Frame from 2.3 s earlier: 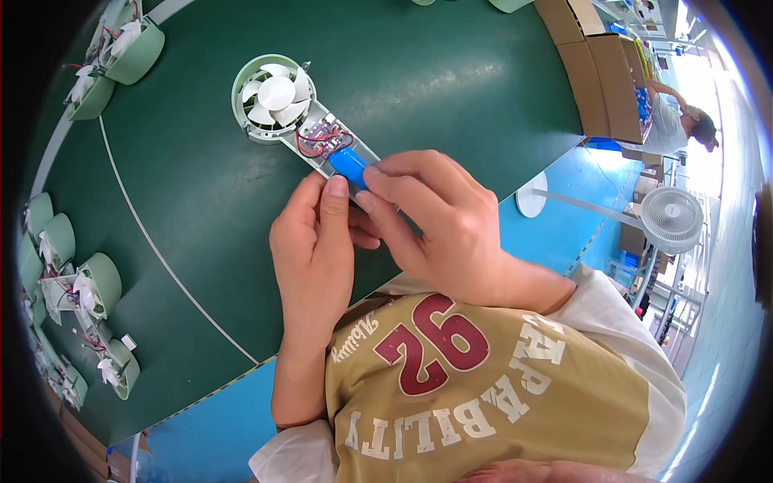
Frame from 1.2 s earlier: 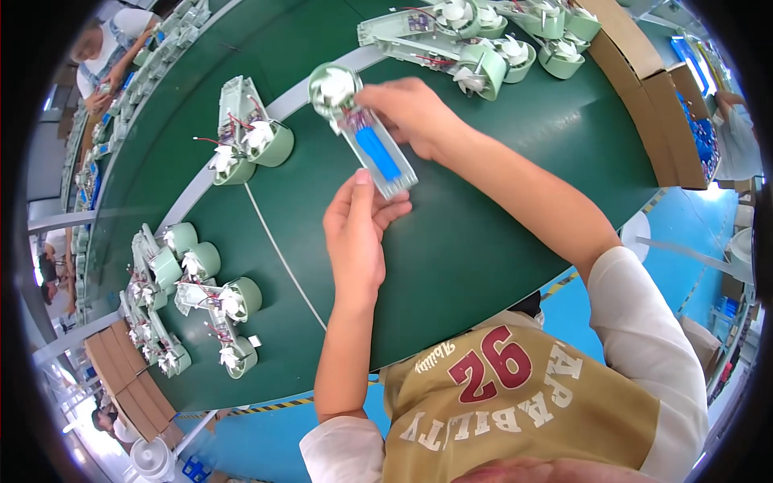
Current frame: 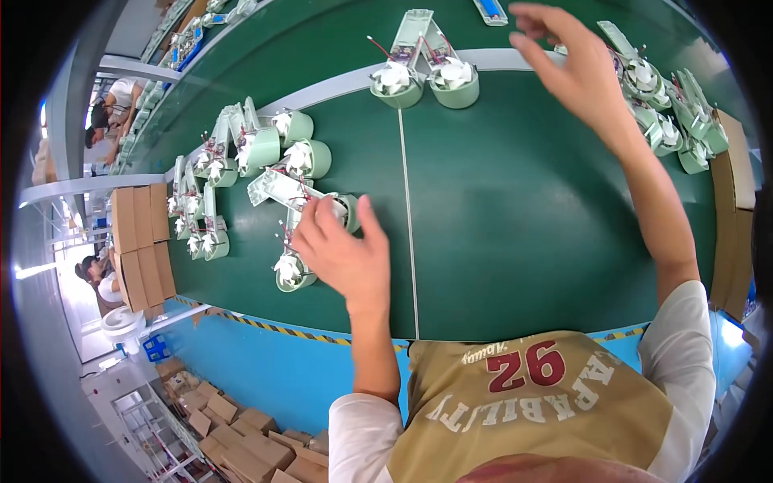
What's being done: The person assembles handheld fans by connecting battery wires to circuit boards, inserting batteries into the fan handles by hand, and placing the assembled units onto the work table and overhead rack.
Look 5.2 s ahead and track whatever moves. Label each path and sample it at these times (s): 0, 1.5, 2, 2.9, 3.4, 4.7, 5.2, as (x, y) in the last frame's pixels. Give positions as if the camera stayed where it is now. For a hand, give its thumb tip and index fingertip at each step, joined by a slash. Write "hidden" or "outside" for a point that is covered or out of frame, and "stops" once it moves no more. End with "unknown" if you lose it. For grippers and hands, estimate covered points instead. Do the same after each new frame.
pale green handheld fan: (302, 197) (510, 234) (506, 231) (518, 235) (524, 233) (541, 231) (542, 232)
left hand: (366, 199)/(331, 196) (507, 282)/(495, 262) (514, 262)/(511, 258) (525, 263)/(516, 262) (527, 261)/(520, 250) (540, 262)/(533, 253) (542, 263)/(534, 254)
right hand: (515, 42)/(518, 10) (552, 263)/(548, 256) (530, 261)/(521, 264) (544, 236)/(545, 232) (543, 236)/(545, 231) (551, 233)/(556, 233) (553, 235)/(559, 238)

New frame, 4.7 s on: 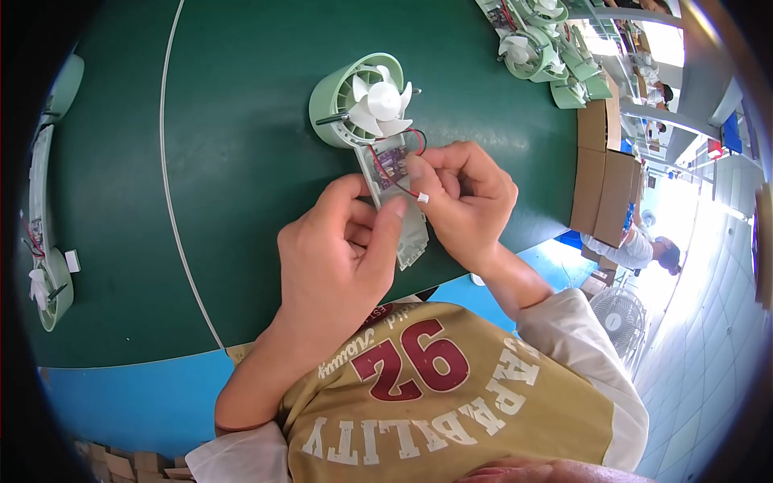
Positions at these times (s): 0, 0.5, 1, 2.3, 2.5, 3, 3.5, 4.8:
pale green handheld fan: (385, 162) (388, 163) (385, 165) (369, 164) (378, 163) (377, 166) (374, 164) (383, 154)
left hand: (400, 206)/(384, 194) (405, 208)/(387, 195) (399, 211)/(386, 195) (389, 213)/(373, 196) (373, 222)/(354, 204) (381, 219)/(371, 206) (361, 224)/(358, 200) (405, 233)/(359, 202)
right hand: (409, 163)/(417, 163) (412, 165)/(424, 169) (404, 171)/(419, 172) (426, 184)/(418, 163) (417, 186)/(399, 186) (389, 204)/(381, 210) (386, 206)/(368, 213) (394, 186)/(377, 186)

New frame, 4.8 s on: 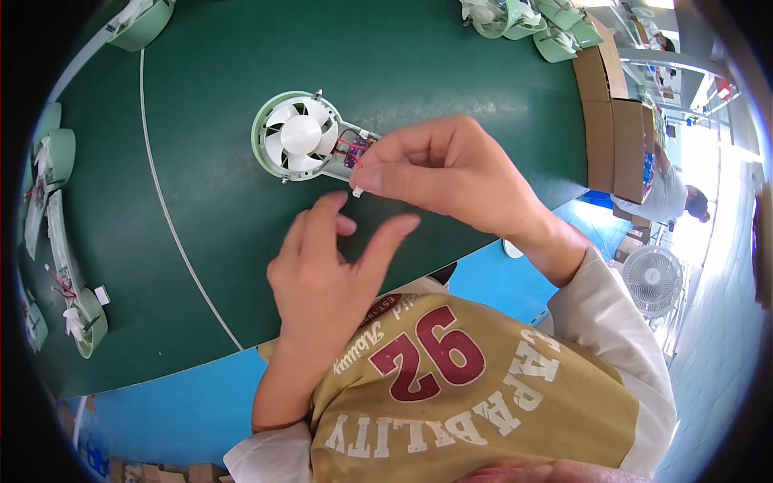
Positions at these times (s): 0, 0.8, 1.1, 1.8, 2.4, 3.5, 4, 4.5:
pale green handheld fan: (350, 150) (324, 137) (312, 130) (303, 136) (297, 126) (286, 148) (310, 125) (331, 144)
left hand: (397, 222)/(345, 199) (355, 165)/(318, 161) (350, 185)/(340, 200) (345, 186)/(338, 203) (344, 188)/(331, 209) (347, 188)/(336, 203) (357, 182)/(339, 200) (343, 199)/(325, 194)
right hand: (365, 179)/(354, 181) (354, 140)/(346, 142) (331, 136)/(331, 139) (326, 132)/(322, 113) (341, 154)/(322, 132) (336, 143)/(320, 131) (362, 160)/(332, 130) (634, 103)/(635, 115)

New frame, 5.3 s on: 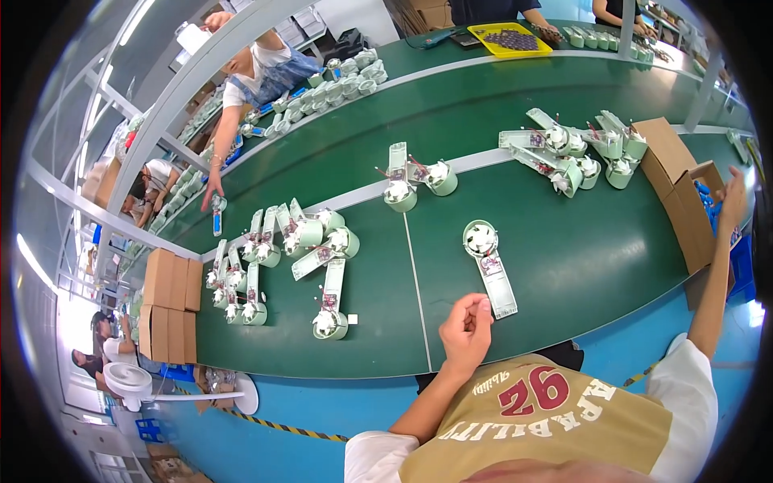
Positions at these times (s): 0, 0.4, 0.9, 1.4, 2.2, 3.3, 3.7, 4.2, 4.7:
blue cylindrical battery: hidden hidden hidden (544, 319) hidden (541, 305) (542, 287) (522, 261) (522, 258)
left hand: (485, 302)/(483, 297) (534, 306)/(528, 287) (524, 329)/(516, 313) (518, 334)/(517, 319) (511, 327)/(508, 317) (513, 320)/(511, 312) (500, 307)/(488, 297) (498, 300)/(491, 302) (500, 297)/(494, 300)
right hand: (730, 176)/(727, 165) (546, 310)/(517, 284) (522, 322)/(499, 274) (528, 333)/(512, 308) (518, 322)/(514, 313) (520, 319)/(520, 311) (519, 297)/(516, 294) (509, 268)/(505, 263) (510, 264)/(506, 259)

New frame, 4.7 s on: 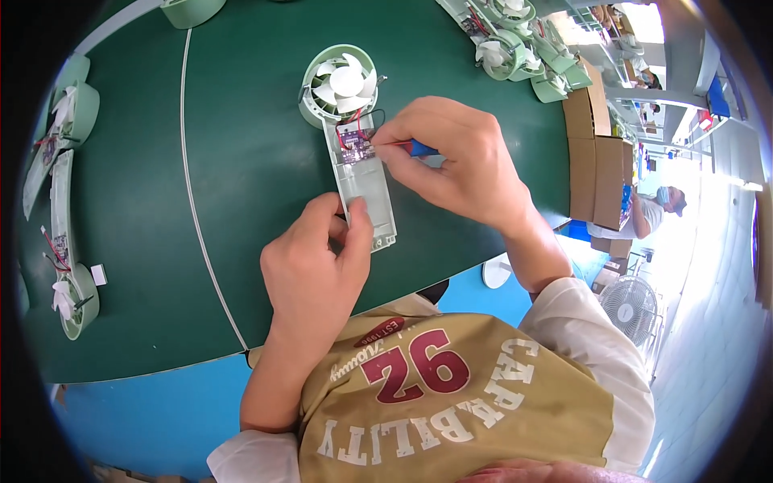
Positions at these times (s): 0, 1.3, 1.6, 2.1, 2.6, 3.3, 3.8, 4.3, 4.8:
pale green handheld fan: (353, 145) (351, 146) (368, 153) (361, 158) (367, 156) (353, 165) (348, 162) (347, 156) (342, 161)
blue cylindrical battery: (423, 149) hidden (426, 201) (412, 211) (395, 195) (382, 204) (381, 206) stops
left hand: (360, 209)/(346, 212) (368, 206)/(359, 216) (388, 213)/(385, 204) (388, 216)/(395, 199) (375, 211)/(404, 216) (344, 225)/(340, 218) (335, 187)/(326, 169) (322, 168)/(322, 157) (316, 186)/(326, 156)
right hand: (393, 151)/(389, 141) (394, 192)/(372, 160) (425, 221)/(419, 178) (411, 221)/(415, 191) (401, 214)/(406, 183) (393, 221)/(396, 187) (366, 193)/(360, 168) (361, 178)/(362, 173) (356, 181)/(353, 160)

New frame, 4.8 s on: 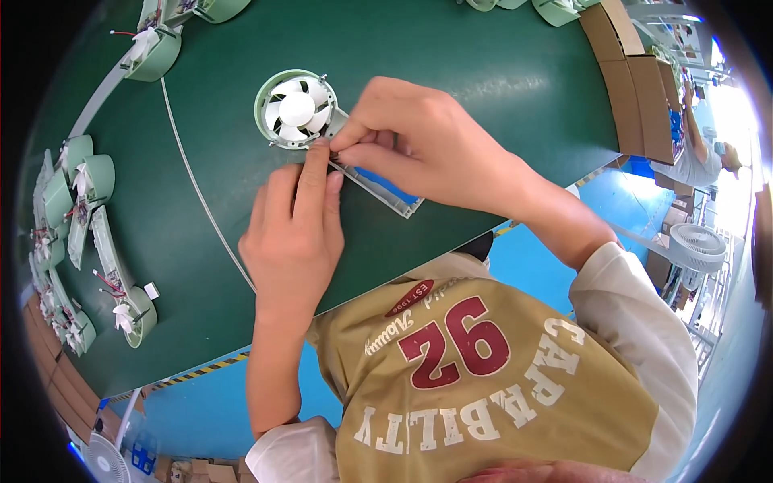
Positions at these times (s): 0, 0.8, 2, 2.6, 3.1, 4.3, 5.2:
pale green handheld fan: (337, 145) (339, 149) outside outside outside hidden hidden
blue cylindrical battery: (386, 186) (386, 188) outside outside outside hidden hidden
pale green handheld fan: (208, 7) (208, 7) (208, 7) outside (406, 138) (376, 129) (367, 140)
left hand: (323, 173)/(322, 143) (326, 159)/(308, 158) outside (357, 91)/(347, 76) (338, 180)/(348, 166) (403, 191)/(364, 175) (391, 190)/(361, 188)
right hand: (356, 162)/(348, 141) (380, 173)/(373, 146) (408, 168)/(402, 155) (425, 162)/(421, 148) (456, 130)/(445, 118) (395, 159)/(399, 167) (396, 149)/(392, 145)

